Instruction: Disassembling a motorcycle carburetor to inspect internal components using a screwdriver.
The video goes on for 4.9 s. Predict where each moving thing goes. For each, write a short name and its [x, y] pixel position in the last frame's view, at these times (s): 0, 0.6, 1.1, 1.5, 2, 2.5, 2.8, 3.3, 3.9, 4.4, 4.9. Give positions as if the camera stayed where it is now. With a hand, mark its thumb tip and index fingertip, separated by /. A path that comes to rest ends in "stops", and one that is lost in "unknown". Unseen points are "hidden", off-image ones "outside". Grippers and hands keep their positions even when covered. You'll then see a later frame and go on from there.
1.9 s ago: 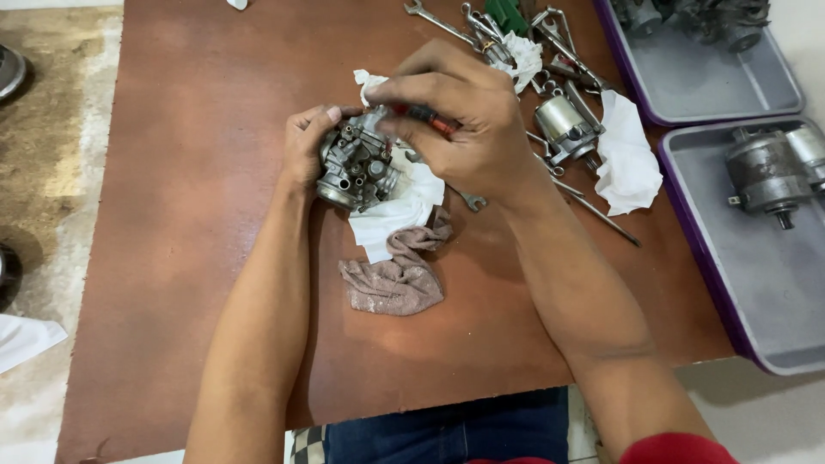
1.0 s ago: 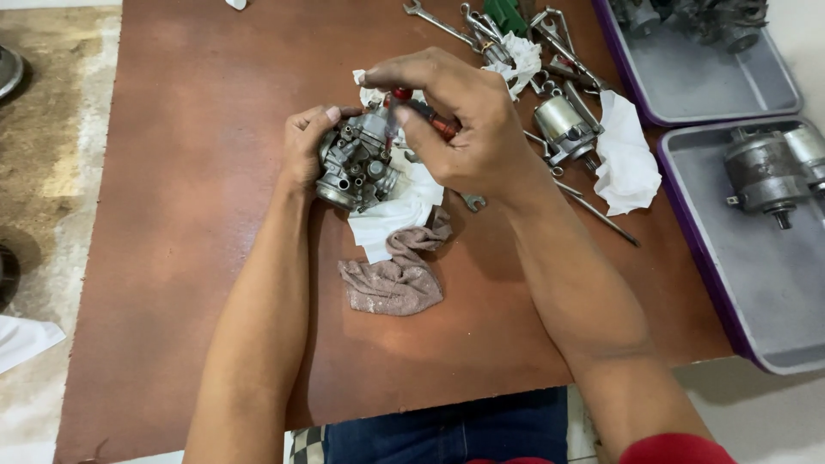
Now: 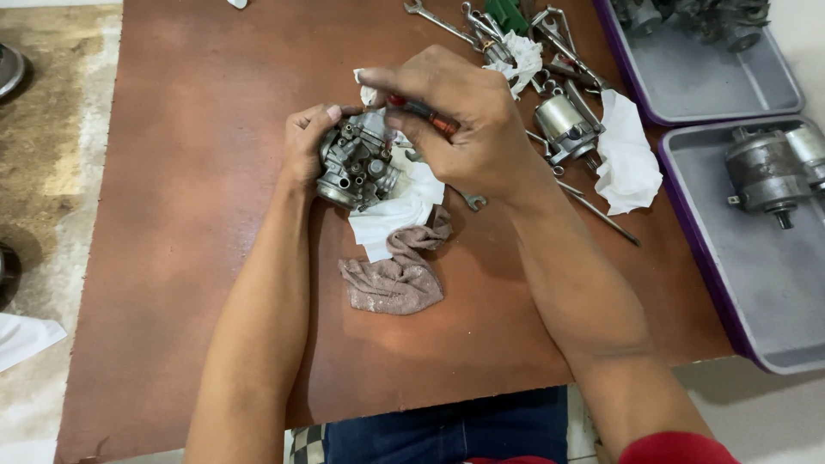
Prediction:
right hand: [388, 125]/[365, 79] [375, 135]/[364, 91] [389, 124]/[364, 79] [394, 119]/[374, 69] [373, 142]/[367, 87] [389, 115]/[373, 61] [386, 119]/[366, 78] [396, 116]/[375, 76] [391, 116]/[376, 56] [377, 128]/[369, 84] [398, 113]/[376, 70]

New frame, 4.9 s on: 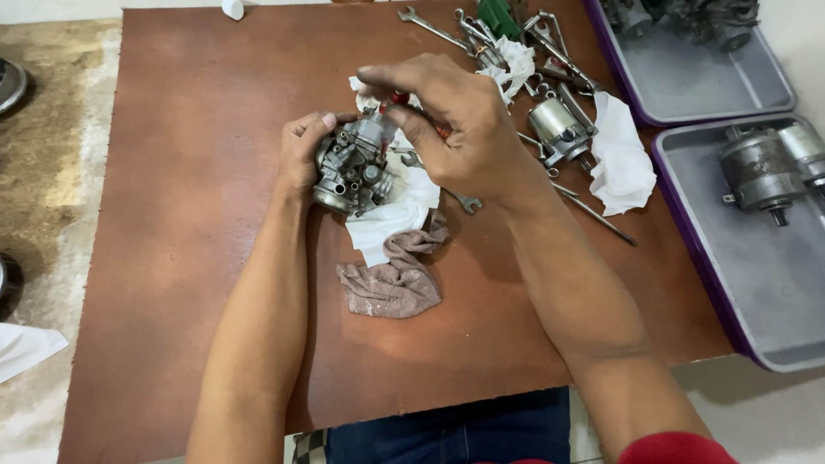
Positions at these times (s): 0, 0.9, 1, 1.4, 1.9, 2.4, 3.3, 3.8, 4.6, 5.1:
grey metal carburetor: [352, 166] [354, 165] [358, 163] [359, 162] [356, 160] [363, 157] [372, 169] stops
clear tester screwdriver with red cap: [392, 121] [409, 116] [415, 135] [419, 158] [425, 142] [443, 123] [498, 158] [484, 168] [474, 175] [450, 158]
left hand: [335, 120]/[350, 118] [336, 120]/[352, 117] [337, 118]/[354, 118] [339, 116]/[357, 114] [333, 115]/[349, 114] [340, 107]/[362, 108] [347, 111]/[386, 120] [327, 98]/[373, 109] [337, 104]/[377, 113] [331, 101]/[372, 110]
right hand: [392, 117]/[368, 75] [409, 103]/[382, 99] [396, 138]/[387, 119] [392, 156]/[394, 153] [404, 137]/[389, 133] [431, 130]/[432, 96] [487, 156]/[498, 138] [478, 171]/[492, 152] [469, 178]/[481, 160] [420, 166]/[430, 152]

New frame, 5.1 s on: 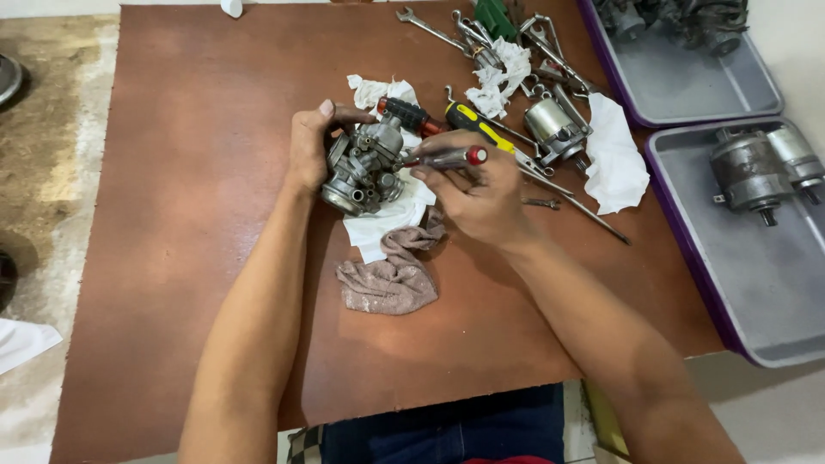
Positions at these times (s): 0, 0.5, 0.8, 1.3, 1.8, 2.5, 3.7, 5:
clear tester screwdriver with red cap: [445, 159] [407, 106] [373, 83] [396, 80] [392, 88] [394, 88] [392, 105] [396, 105]
left hand: [327, 102]/[369, 111] [304, 100]/[356, 113] stops
right hand: [416, 167]/[426, 153] [385, 134]/[397, 105] [371, 122]/[371, 95] [387, 120]/[420, 21] [388, 121]/[408, 29] [386, 113]/[396, 39] [369, 116]/[389, 59] [387, 109]/[391, 67]

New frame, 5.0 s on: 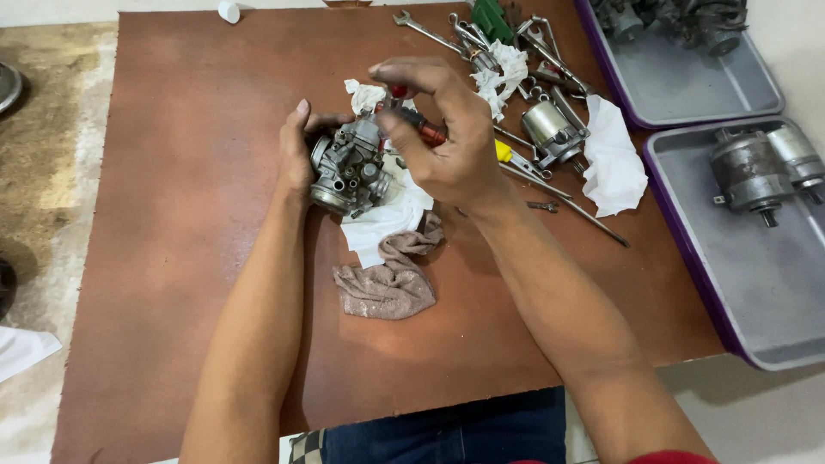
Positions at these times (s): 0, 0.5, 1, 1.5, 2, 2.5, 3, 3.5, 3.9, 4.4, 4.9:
right hand: [382, 117]/[384, 77] [385, 109]/[384, 75] [383, 112]/[380, 77] [386, 106]/[386, 66] [386, 113]/[377, 80] [384, 112]/[390, 62] [368, 125]/[382, 82] [384, 112]/[388, 74] [395, 113]/[389, 72] [382, 115]/[379, 69] [387, 95]/[392, 53]

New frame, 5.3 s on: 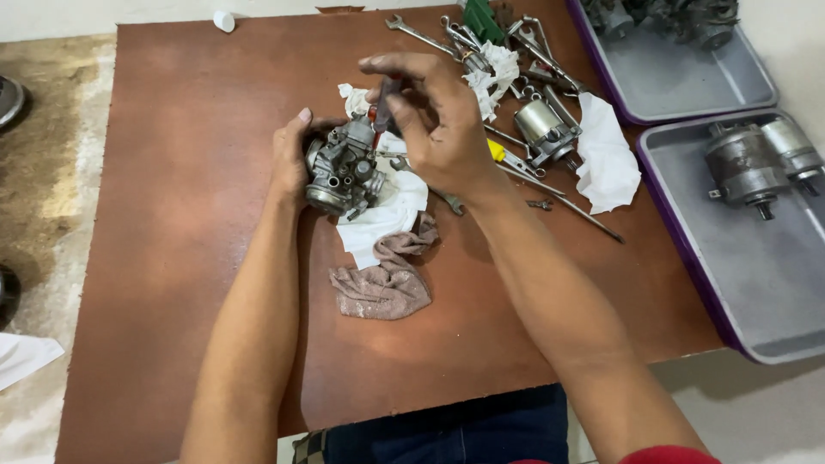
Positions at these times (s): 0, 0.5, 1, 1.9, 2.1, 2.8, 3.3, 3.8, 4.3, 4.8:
clear tester screwdriver with red cap: [384, 108] [383, 106] [386, 106] [384, 111] [384, 114] [407, 113] hidden hidden hidden [434, 73]
right hand: [387, 105]/[379, 65] [384, 111]/[382, 58] [387, 103]/[387, 55] [389, 111]/[375, 64] [365, 114]/[370, 77] [387, 115]/[375, 102] [381, 157]/[390, 153] [379, 154]/[378, 149] [375, 150]/[381, 147] [361, 132]/[372, 140]

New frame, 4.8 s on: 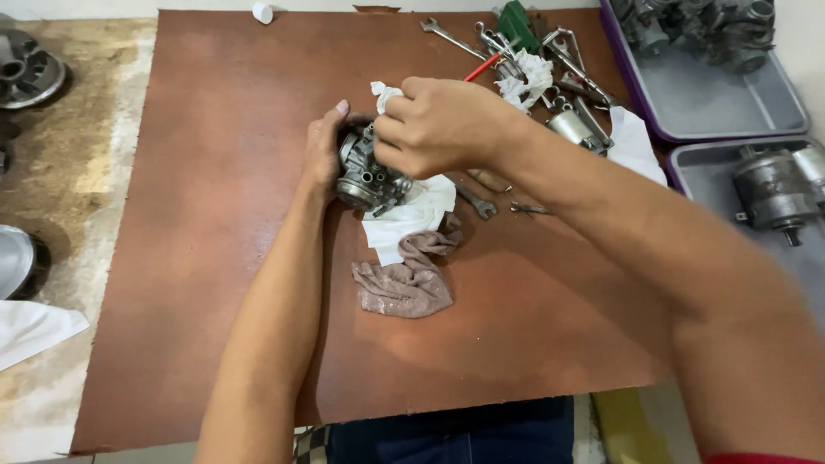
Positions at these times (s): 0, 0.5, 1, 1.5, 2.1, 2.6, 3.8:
grey metal carburetor: [374, 170] [373, 168] [380, 164] [382, 163] [381, 165] [380, 165] [433, 173]
clear tester screwdriver with red cap: [474, 73] [495, 73] [451, 154] [436, 160] [446, 99] [439, 109] [522, 99]
left hand: [341, 107]/[371, 121] [339, 107]/[373, 119] [347, 104]/[381, 118] [356, 97]/[385, 115] [355, 100]/[385, 115] [353, 101]/[386, 116] [402, 138]/[420, 128]
right hand: [395, 128]/[405, 136] [406, 123]/[414, 126] [447, 119]/[446, 107] [429, 193]/[426, 171] [419, 128]/[421, 108] [410, 137]/[418, 111] [472, 138]/[480, 131]

